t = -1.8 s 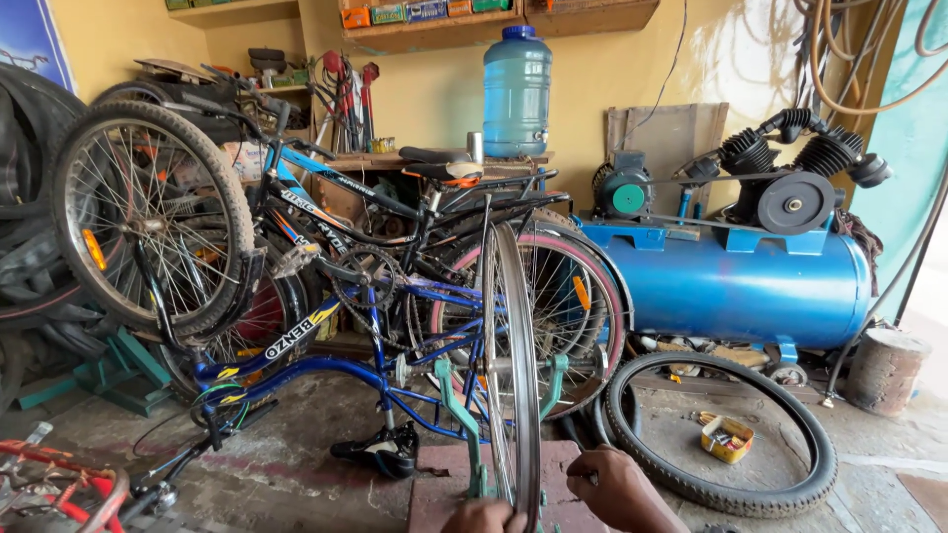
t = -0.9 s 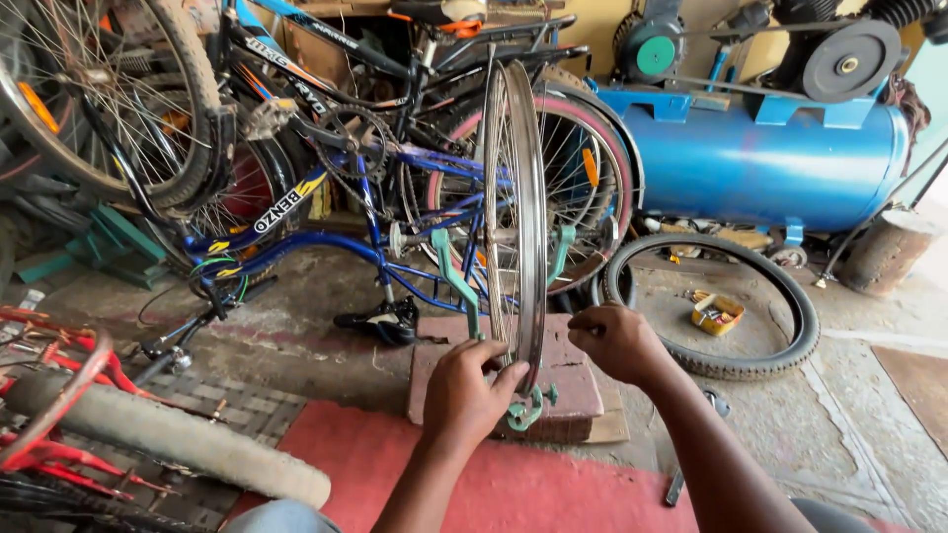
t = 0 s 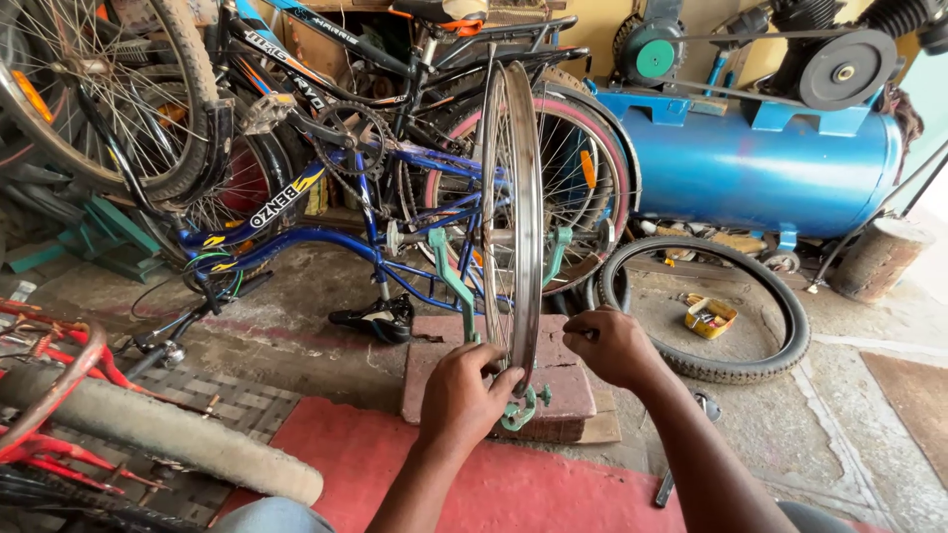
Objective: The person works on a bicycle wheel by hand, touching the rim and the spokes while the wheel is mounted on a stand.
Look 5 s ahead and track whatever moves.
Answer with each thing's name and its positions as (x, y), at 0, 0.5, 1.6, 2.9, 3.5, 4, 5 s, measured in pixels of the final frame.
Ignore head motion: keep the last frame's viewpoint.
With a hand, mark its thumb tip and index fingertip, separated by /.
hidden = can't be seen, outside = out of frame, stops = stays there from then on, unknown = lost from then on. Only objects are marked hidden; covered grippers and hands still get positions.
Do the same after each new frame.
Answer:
left hand: (518, 374)/(501, 357) (518, 376)/(502, 360) (518, 377)/(506, 373) stops
right hand: (568, 337)/(571, 332) (568, 340)/(570, 333) (568, 343)/(570, 333) (792, 212)/(788, 202) (633, 269)/(630, 268) (610, 278)/(610, 277) (625, 258)/(627, 263)

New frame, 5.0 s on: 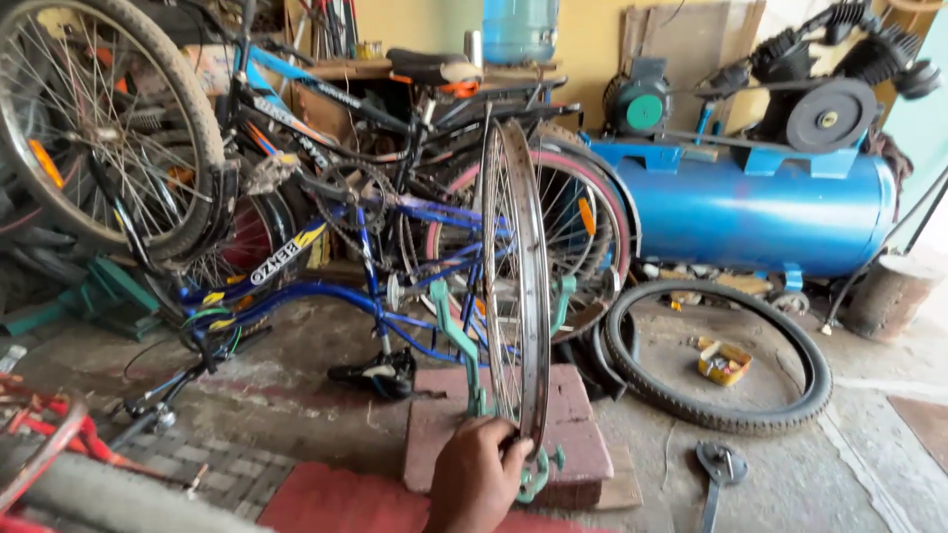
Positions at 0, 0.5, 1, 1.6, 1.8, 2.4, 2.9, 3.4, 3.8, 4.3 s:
silver spoked bicycle wheel without tire: (515, 286) (511, 277) (527, 289) (550, 303) (553, 300) (525, 295) (541, 292) stops
left hand: (527, 442)/(514, 435) (527, 436)/(513, 431) (543, 402)/(517, 405) (555, 374)/(536, 384) (555, 377)/(542, 386) (495, 455)/(492, 440) (491, 459)/(483, 444) (479, 452)/(478, 433) stops
right hand: (630, 301)/(632, 306) (665, 284)/(663, 291) (596, 381)/(588, 366) (559, 451)/(555, 440) (562, 459)/(558, 449) (565, 458)/(555, 450) (563, 464)/(564, 454) stops

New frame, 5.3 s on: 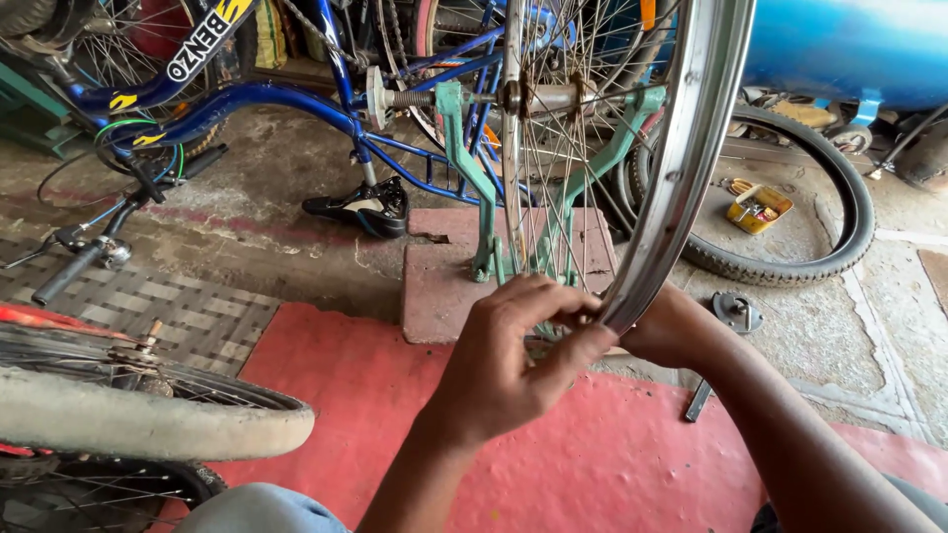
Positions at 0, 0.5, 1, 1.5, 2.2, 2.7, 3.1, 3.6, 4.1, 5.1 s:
silver spoked bicycle wheel without tire: (604, 107) (607, 105) (604, 105) (600, 102) (618, 111) stops
small metal spoke wrench: hidden hidden hidden hidden (573, 298) (562, 315) (558, 317) (555, 306) (562, 312) (577, 291)
left hand: (604, 326)/(596, 311) (565, 381)/(550, 319) (567, 365)/(557, 334) (570, 356)/(560, 339) (582, 372)/(534, 347) (583, 369)/(536, 345) (583, 365)/(547, 335) (581, 368)/(536, 347) stops
right hand: (593, 334)/(601, 327) (592, 336)/(602, 330) (593, 336)/(597, 330) (589, 333)/(597, 326) (584, 308)/(576, 287) (561, 306)/(589, 304) (554, 313)/(592, 314) (569, 310)/(556, 294) (561, 304)/(573, 301) (584, 283)/(585, 275)

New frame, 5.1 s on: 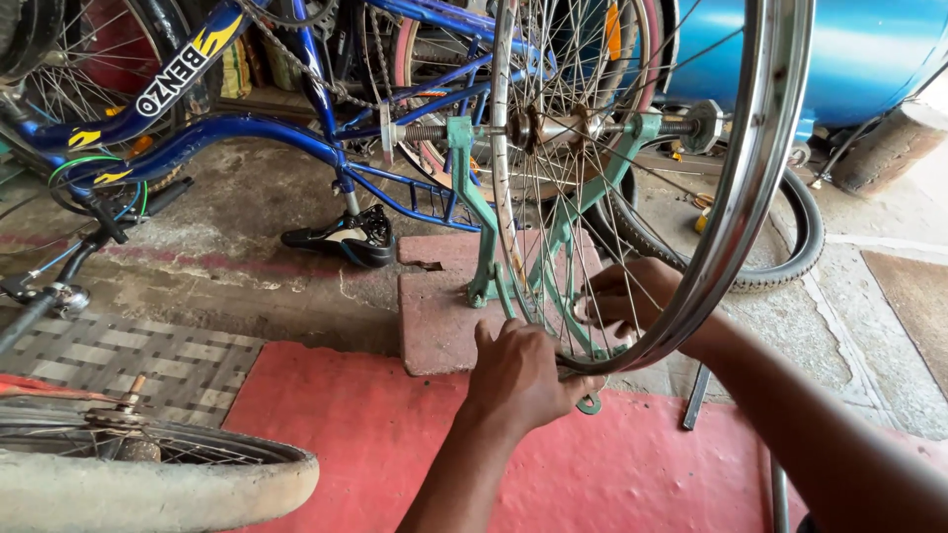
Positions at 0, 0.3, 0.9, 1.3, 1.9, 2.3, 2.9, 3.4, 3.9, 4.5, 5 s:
small metal spoke wrench: (584, 312) (580, 329) (594, 342) (592, 335) (594, 335) (593, 341) (584, 342) (581, 329) (587, 326) (577, 344) (580, 328)
right hand: (593, 305)/(589, 295) (620, 325)/(593, 294) (588, 326)/(598, 321) (605, 327)/(596, 299) (582, 318)/(594, 315) (584, 325)/(591, 318) (580, 330)/(600, 329) (599, 332)/(584, 315) (599, 312)/(599, 318) (572, 339)/(615, 326) (592, 327)/(585, 321)

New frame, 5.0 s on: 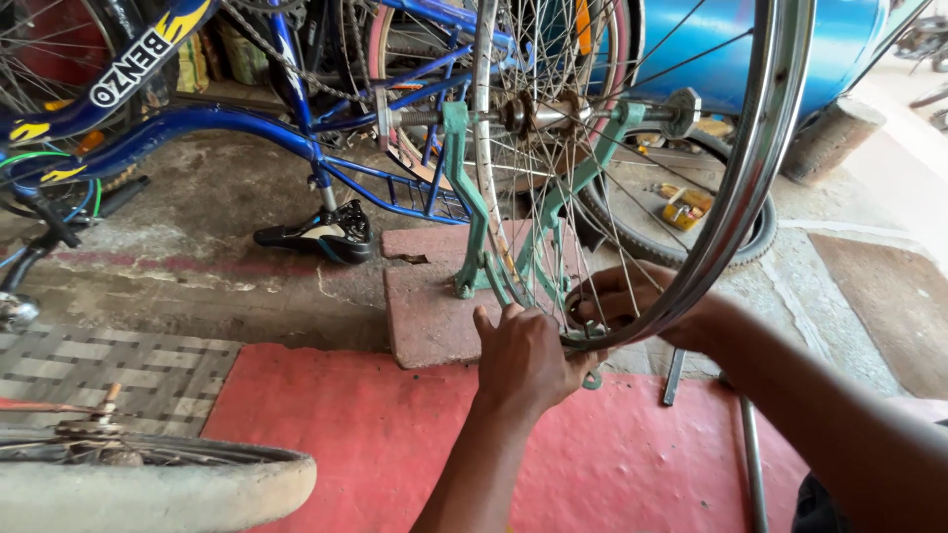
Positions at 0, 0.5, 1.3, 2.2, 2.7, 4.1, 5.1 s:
left hand: (606, 355)/(545, 347) (603, 358)/(548, 345) (607, 355)/(550, 347) (601, 361)/(545, 350) (601, 361)/(550, 348) (605, 354)/(519, 279) (603, 359)/(521, 281)
right hand: (588, 309)/(577, 304) (576, 303)/(594, 302) (566, 319)/(605, 305) (566, 307)/(595, 308) (569, 319)/(606, 311) (585, 303)/(580, 305) (587, 315)/(574, 306)

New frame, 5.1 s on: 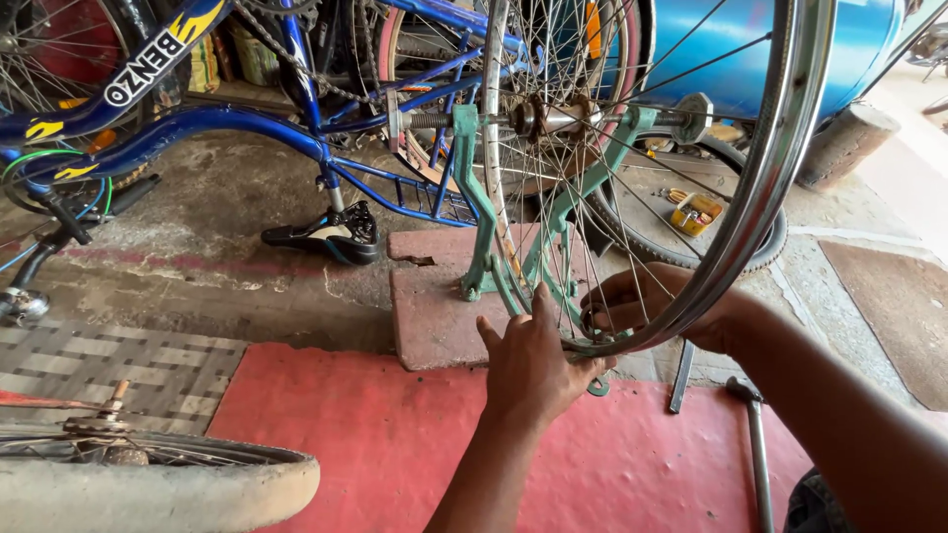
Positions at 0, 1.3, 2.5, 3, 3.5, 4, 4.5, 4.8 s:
silver spoked bicycle wheel without tire: (625, 121) (626, 121) (619, 116) (626, 119) (600, 116) (598, 116) (626, 110) (586, 107)
small metal spoke wrench: (590, 318) (593, 317) (581, 321) (581, 332) (613, 321) (644, 311) (676, 301) (681, 307)
left hand: (615, 365)/(533, 283) (609, 367)/(534, 286) (609, 358)/(527, 275) (606, 364)/(527, 278) (605, 366)/(524, 270) (572, 360)/(534, 282) (784, 207)/(716, 235) (625, 350)/(604, 344)
right hand: (599, 320)/(587, 310) (589, 305)/(599, 306) (575, 315)/(616, 321) (582, 327)/(604, 328) (588, 315)/(577, 312) (650, 281)/(629, 276) (665, 305)/(653, 292) (665, 318)/(657, 303)

